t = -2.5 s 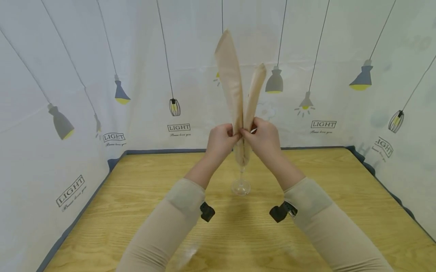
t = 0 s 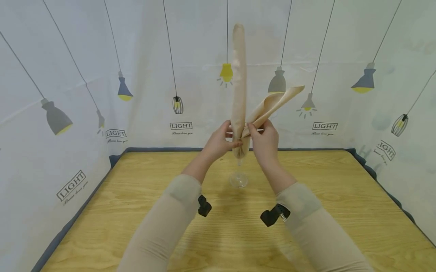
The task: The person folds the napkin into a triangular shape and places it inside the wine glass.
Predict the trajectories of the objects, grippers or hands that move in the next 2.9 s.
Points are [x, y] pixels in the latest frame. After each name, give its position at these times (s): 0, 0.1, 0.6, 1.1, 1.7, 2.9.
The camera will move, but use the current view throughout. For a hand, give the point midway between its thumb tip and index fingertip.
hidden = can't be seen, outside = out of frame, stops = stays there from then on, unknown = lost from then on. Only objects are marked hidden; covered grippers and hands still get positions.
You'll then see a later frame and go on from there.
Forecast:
left hand: [240, 132] [240, 132] [239, 131] [237, 130] [231, 119] [227, 109]
right hand: [249, 123] [251, 122] [269, 118] [287, 118] [309, 118] [309, 115]

